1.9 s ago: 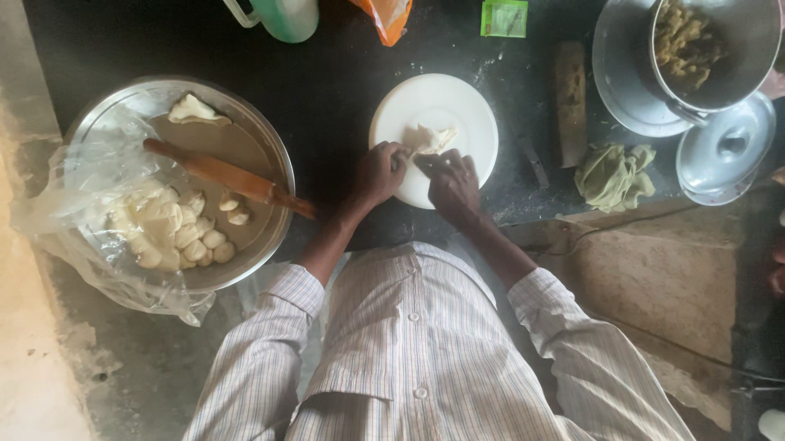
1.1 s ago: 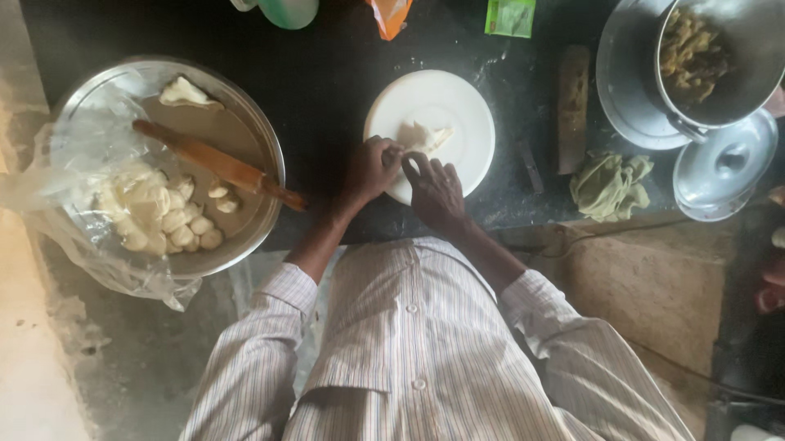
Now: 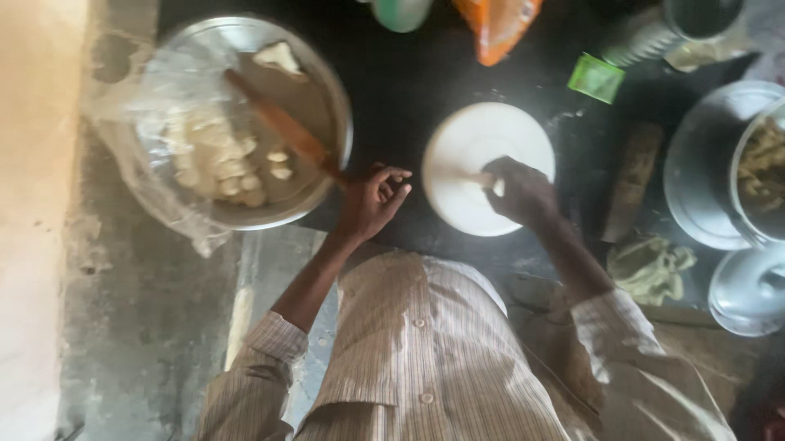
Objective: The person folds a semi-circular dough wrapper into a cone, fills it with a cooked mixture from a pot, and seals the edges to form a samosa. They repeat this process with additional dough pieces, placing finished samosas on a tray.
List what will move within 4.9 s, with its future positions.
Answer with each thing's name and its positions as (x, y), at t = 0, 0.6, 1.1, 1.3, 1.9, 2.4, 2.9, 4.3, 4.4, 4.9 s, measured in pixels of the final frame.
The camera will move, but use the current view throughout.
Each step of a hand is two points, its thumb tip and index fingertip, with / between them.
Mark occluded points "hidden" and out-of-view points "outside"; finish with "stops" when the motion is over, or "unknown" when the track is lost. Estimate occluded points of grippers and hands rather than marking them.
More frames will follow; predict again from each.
folded samosa: (488, 181) (304, 87) (296, 92) (302, 92) (311, 98) stops
small dough lump: (280, 168) (280, 168) (280, 168) (280, 168) (284, 150) (288, 131) hidden (481, 112) (471, 102) (467, 119)
small dough ball: (254, 197) (259, 170) (229, 185) (229, 183) (244, 194) stops
left hand: (407, 187)/(405, 174) (247, 167)/(240, 149) (202, 181)/(199, 163) (203, 173)/(198, 157) (196, 162)/(193, 147) (195, 67)/(255, 55) (381, 77)/(423, 34) (480, 62)/(555, 11) (462, 56)/(535, 3) (426, 64)/(508, 24)
right hand: (487, 186)/(487, 172) (273, 97)/(282, 71) (258, 103)/(263, 78) (272, 104)/(275, 80) (248, 179)/(231, 149) (244, 131)/(232, 104) (409, 118)/(417, 82) (504, 111)/(509, 87) (486, 117)/(496, 85) (470, 127)/(478, 94)

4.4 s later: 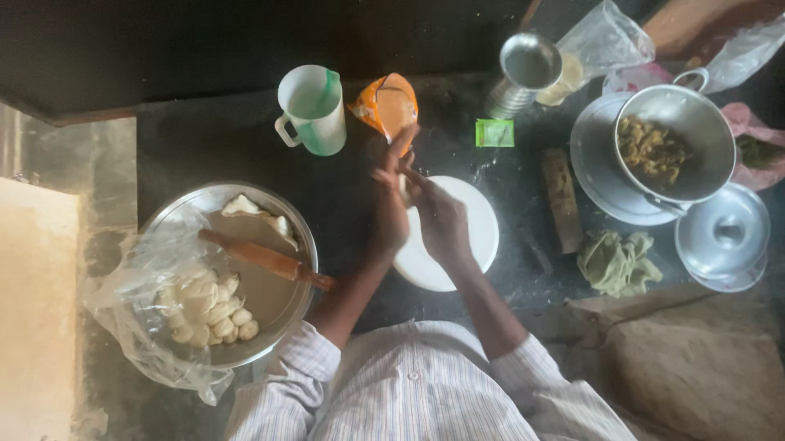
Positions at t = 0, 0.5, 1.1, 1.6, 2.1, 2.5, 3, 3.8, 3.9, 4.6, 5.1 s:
small dough lump: (404, 186) (394, 200) (417, 196) (388, 211) (411, 189) (381, 223) (384, 222) (389, 220) (390, 220) hidden hidden
small dough ball: (248, 330) (248, 330) (248, 330) (248, 322) (248, 314) (233, 297) hidden hidden hidden hidden hidden
left hand: (369, 171)/(407, 121) (347, 184)/(395, 138) (396, 216)/(414, 185) (378, 225)/(375, 208) (231, 295)/(228, 288) (233, 283)/(230, 272) (350, 206)/(389, 179) (348, 184)/(362, 159) (341, 169)/(342, 149) (388, 124)/(377, 117) (375, 117)/(366, 105)
right hand: (413, 196)/(409, 173) (405, 207)/(400, 183) (409, 205)/(406, 195) (394, 223)/(390, 207) (418, 183)/(415, 175) (381, 235)/(374, 220) (356, 275)/(344, 243) (366, 240)/(362, 199) (384, 227)/(381, 204) (392, 110)/(383, 101) (370, 114)/(376, 86)

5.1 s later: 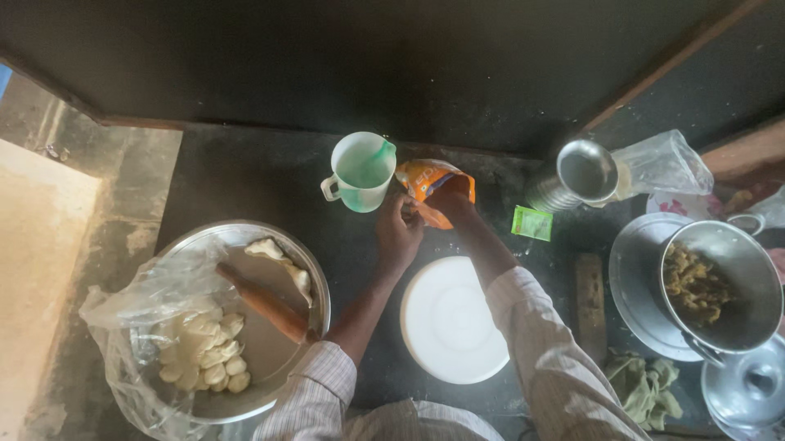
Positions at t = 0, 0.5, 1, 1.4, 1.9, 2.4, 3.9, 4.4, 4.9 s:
small dough lump: hidden hidden hidden hidden hidden hidden (473, 331) (500, 354) (523, 374)
orange flour packet: (433, 186) (434, 190) (433, 195) (434, 197) (437, 196) (437, 192) (441, 200) stops
left hand: (419, 213)/(412, 200) (419, 213)/(413, 203) (427, 218)/(422, 204) (426, 222)/(419, 208) (439, 226)/(421, 208) (427, 221)/(418, 207) (468, 315)/(494, 289) (488, 328)/(523, 300) (512, 336)/(550, 312)
right hand: (412, 199)/(423, 170) (419, 190)/(427, 179) (434, 193)/(431, 183) (435, 192)/(437, 175) (437, 192)/(433, 186) (430, 200)/(433, 182) (469, 345)/(479, 318) (495, 363)/(504, 337) (518, 373)/(512, 351)

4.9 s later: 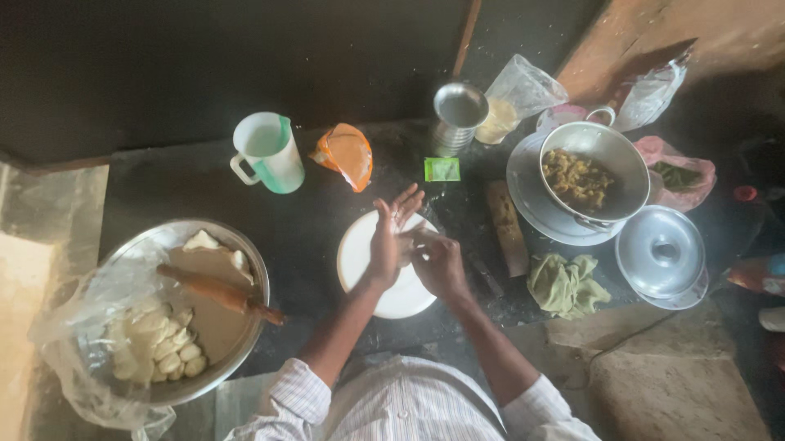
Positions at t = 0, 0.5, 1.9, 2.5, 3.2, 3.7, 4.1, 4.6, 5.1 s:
small dough lump: (406, 245) hidden (380, 239) (379, 243) (374, 237) (374, 234) (371, 221) (366, 222) (360, 223)
left hand: (374, 203)/(414, 189) (399, 218)/(410, 190) (348, 196)/(385, 170) (342, 188)/(399, 175) (340, 176)/(385, 168) (330, 173)/(380, 168) (330, 177)/(374, 160) (328, 186)/(375, 163) (325, 175)/(366, 156)
right hand: (410, 252)/(400, 235) (421, 247)/(415, 228) (392, 251)/(386, 226) (388, 243)/(380, 223) (390, 243)/(380, 221) (383, 243)/(373, 222) (383, 226)/(376, 205) (379, 226)/(367, 206) (377, 233)/(372, 206)

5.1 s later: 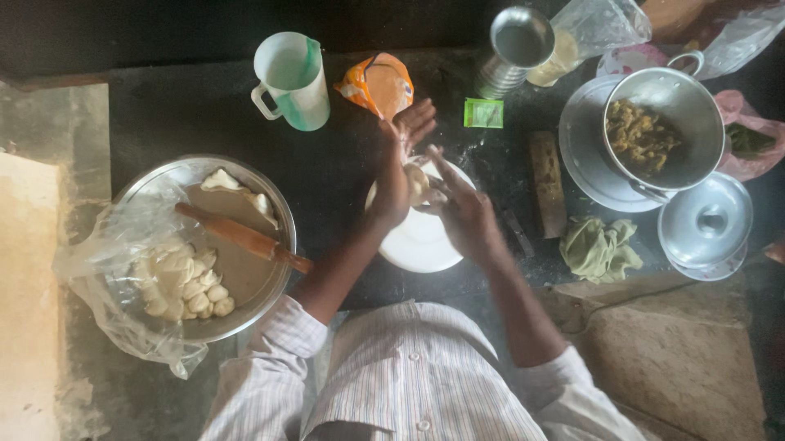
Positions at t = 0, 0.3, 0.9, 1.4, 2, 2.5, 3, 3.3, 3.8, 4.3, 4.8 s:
small dough lump: (416, 185) (421, 203) (426, 193) (418, 190) (414, 202) (410, 192) (415, 183) (404, 177) (404, 179) (407, 181) (414, 182)
left hand: (385, 130)/(427, 105) (389, 127)/(448, 121) (395, 156)/(431, 114) (377, 132)/(430, 113) (394, 137)/(442, 136) (366, 132)/(417, 119) (383, 127)/(436, 125) (378, 131)/(421, 126) (380, 133)/(425, 131) (372, 134)/(421, 120) (379, 140)/(426, 125)
right hand: (431, 196)/(428, 165) (432, 201)/(427, 177) (432, 193)/(423, 171) (433, 193)/(421, 178) (430, 207)/(419, 194) (425, 195)/(416, 181) (432, 188)/(422, 175) (426, 188)/(414, 175) (417, 188)/(414, 178) (425, 189)/(423, 174) (424, 186)/(422, 173)

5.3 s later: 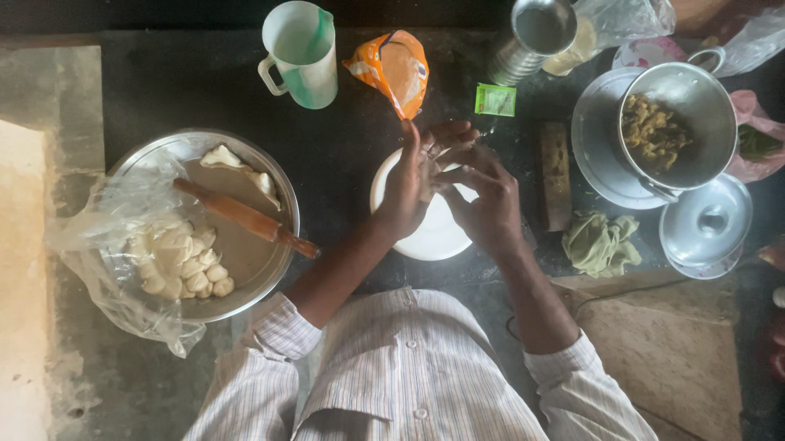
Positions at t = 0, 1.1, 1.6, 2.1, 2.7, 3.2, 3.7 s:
small dough lump: (428, 179) (421, 181) (404, 162) (401, 196) (412, 185) (410, 200) (411, 186)
left hand: (400, 126)/(461, 126) (387, 120)/(440, 114) (362, 123)/(405, 90) (378, 107)/(446, 101) (366, 116)/(425, 100) (391, 124)/(457, 124) (367, 124)/(427, 111)
right hand: (441, 182)/(440, 175) (427, 187)/(426, 170) (417, 181)/(412, 160) (418, 194)/(412, 176) (419, 186)/(415, 172) (428, 199)/(420, 180) (422, 188)/(414, 178)

